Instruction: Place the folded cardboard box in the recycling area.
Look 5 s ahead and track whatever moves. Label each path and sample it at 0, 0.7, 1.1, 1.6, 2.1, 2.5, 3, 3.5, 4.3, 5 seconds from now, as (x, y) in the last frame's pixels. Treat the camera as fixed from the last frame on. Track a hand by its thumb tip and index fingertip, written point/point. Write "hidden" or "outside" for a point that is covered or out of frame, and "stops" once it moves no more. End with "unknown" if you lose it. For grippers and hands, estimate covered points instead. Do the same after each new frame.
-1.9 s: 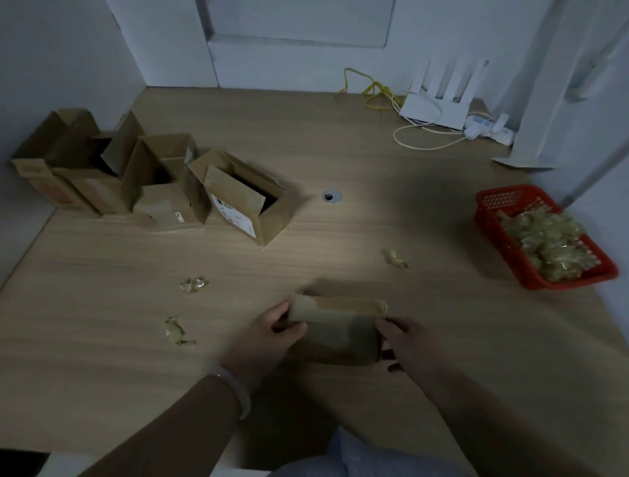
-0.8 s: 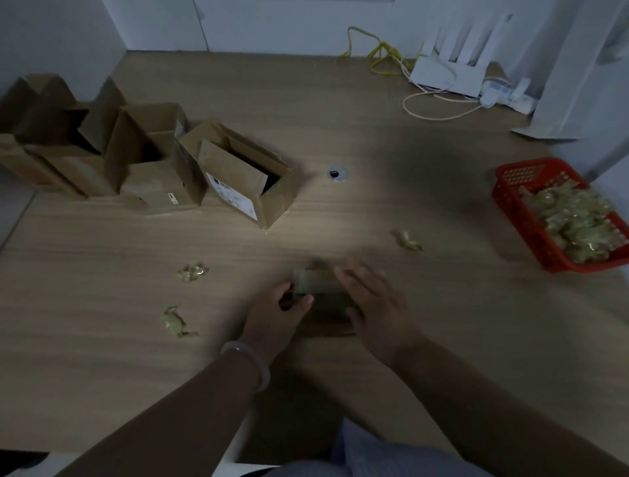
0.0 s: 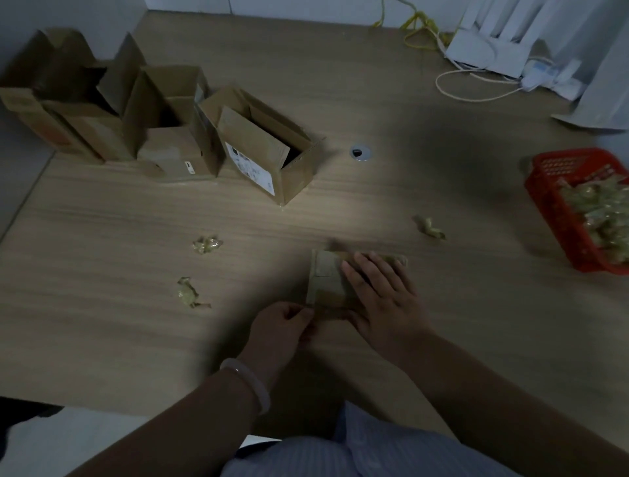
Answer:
small brown cardboard box with shipping label: (348, 283) (349, 284) (348, 285) (347, 285) (347, 285) (347, 285) (349, 284) (348, 285) (360, 282) (370, 289)
left hand: (310, 310)/(314, 320) (303, 274)/(296, 274) (300, 290)/(303, 286) (322, 248)/(321, 250) (305, 271)/(299, 262) (309, 280)/(308, 283) (306, 277)/(306, 276) (317, 263)/(321, 260) (344, 272)/(344, 256) (378, 307)/(381, 252)
right hand: (347, 309)/(349, 263) (346, 309)/(348, 265) (345, 309)/(349, 264) (344, 308)/(349, 264) (344, 309)/(348, 264) (344, 309)/(349, 264) (343, 307)/(349, 263) (342, 306)/(347, 262) (394, 270)/(391, 256) (395, 262)/(394, 265)

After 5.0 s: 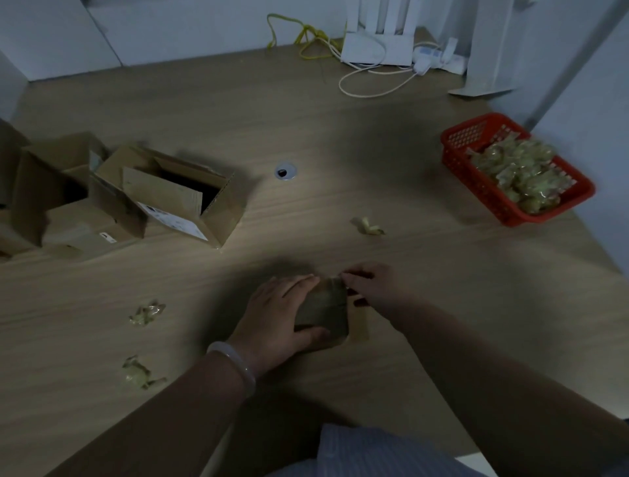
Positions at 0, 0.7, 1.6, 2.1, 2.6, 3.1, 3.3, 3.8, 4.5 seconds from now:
left hand: (330, 327)/(319, 270) (330, 318)/(316, 266) (329, 318)/(315, 266) (328, 321)/(315, 267) (328, 321)/(316, 267) (327, 320)/(316, 266) (327, 322)/(319, 275) (310, 304)/(312, 283) (314, 310)/(327, 280)
right hand: (339, 274)/(338, 277) (349, 286)/(357, 286) (346, 330)/(350, 330) (353, 291)/(356, 300) (341, 299)/(343, 300) (335, 294)/(341, 299) (330, 287)/(333, 299) (328, 308)/(320, 301) (335, 323)/(336, 277)

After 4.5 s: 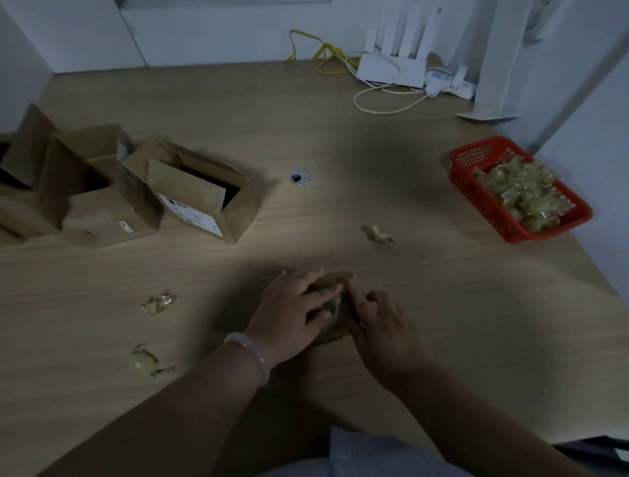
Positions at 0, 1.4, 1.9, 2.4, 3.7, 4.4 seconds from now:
small brown cardboard box with shipping label: (324, 309) (290, 313) (299, 322) stops
left hand: (329, 306)/(342, 279) (301, 345)/(296, 279) (305, 356)/(308, 288) (306, 359)/(307, 289) (309, 363)/(303, 287) (307, 362)/(302, 286)
right hand: (347, 320)/(350, 277) (297, 302)/(302, 256) (326, 321)/(319, 293) (328, 332)/(326, 312) (316, 317)/(316, 313) (307, 300)/(310, 294)

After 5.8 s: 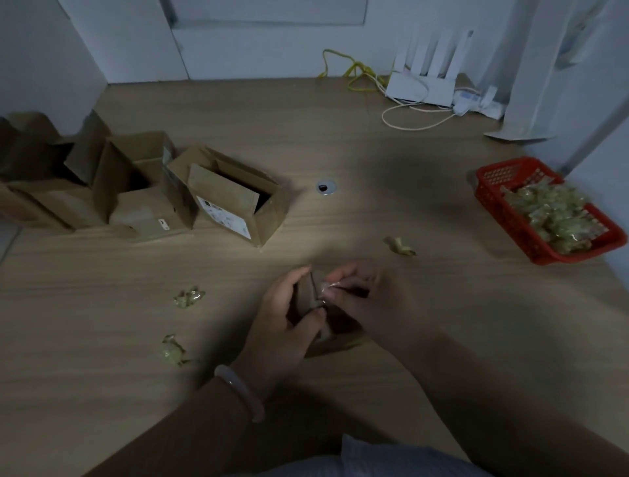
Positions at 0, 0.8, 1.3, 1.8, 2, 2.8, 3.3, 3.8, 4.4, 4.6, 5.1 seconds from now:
strip of clear packing tape: (325, 291) (313, 292) (317, 306) (317, 309) (312, 306) (317, 307) (322, 300) (331, 296) (344, 293) (347, 293) (355, 291)
left hand: (324, 314)/(319, 268) (310, 318)/(307, 284) (308, 335)/(306, 293) (311, 327)/(312, 303) (318, 313)/(308, 302) (331, 339)/(312, 300) (329, 335)/(312, 297) (326, 335)/(313, 290) (327, 333)/(312, 283) (326, 333)/(312, 283) (331, 334)/(316, 284)
right hand: (323, 289)/(324, 276) (312, 305)/(311, 292) (328, 312)/(327, 308) (325, 304)/(320, 290) (313, 304)/(313, 302) (324, 313)/(324, 310) (327, 319)/(319, 309) (332, 290)/(330, 291) (339, 301)/(339, 305) (345, 310)/(348, 280) (357, 294)/(354, 287)

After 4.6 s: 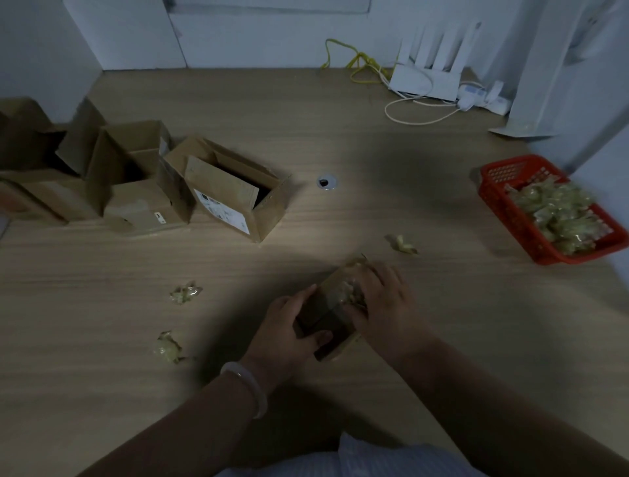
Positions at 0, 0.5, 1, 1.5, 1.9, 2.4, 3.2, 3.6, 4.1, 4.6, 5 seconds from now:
small brown cardboard box with shipping label: (335, 309) (338, 310) (343, 311) (351, 314) (359, 313) (362, 311) (362, 311) (361, 311) (363, 311) (368, 310) (372, 314)
strip of clear packing tape: (349, 292) (357, 291) (365, 288) (375, 294) (377, 298) (388, 295) (391, 294) (388, 291) (393, 290) (400, 294) (401, 304)
left hand: (326, 332)/(312, 281) (332, 334)/(318, 283) (335, 331)/(323, 281) (342, 321)/(340, 273) (370, 327)/(350, 270) (367, 327)/(348, 270) (366, 324)/(347, 268) (366, 325)/(347, 269) (367, 328)/(358, 275) (366, 327)/(360, 276) (365, 335)/(360, 280)
right hand: (347, 310)/(350, 279) (359, 294)/(356, 286) (373, 300)/(367, 293) (373, 303)/(374, 290) (380, 298)/(382, 295) (399, 298)/(400, 298) (394, 293)/(405, 297) (386, 298)/(383, 287) (393, 292)/(397, 290) (406, 294)/(400, 291) (399, 307)/(395, 305)

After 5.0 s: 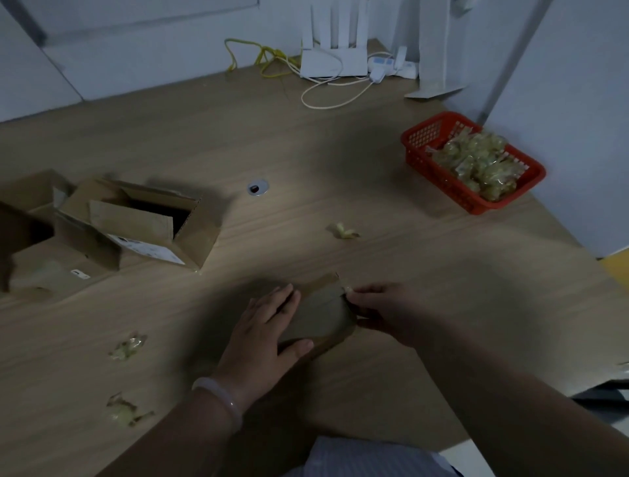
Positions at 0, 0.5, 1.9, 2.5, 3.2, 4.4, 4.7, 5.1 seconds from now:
small brown cardboard box with shipping label: (313, 317) (313, 317) (274, 325) (275, 313) (294, 322) (291, 306) (289, 307) (287, 300)
strip of clear packing tape: (348, 294) (349, 301) (374, 250) stops
left hand: (309, 341)/(296, 284) (310, 338)/(295, 285) (210, 332)/(232, 339) (278, 326)/(232, 289) (246, 386)/(269, 336) (253, 359)/(244, 285) (262, 365)/(245, 300) (266, 356)/(239, 303)
right hand: (345, 298)/(343, 297) (357, 293)/(354, 303) (334, 300)/(317, 312) (278, 318)/(301, 270) (325, 310)/(329, 308) (334, 327)/(332, 296) (337, 324)/(333, 296) (338, 315)/(333, 293)

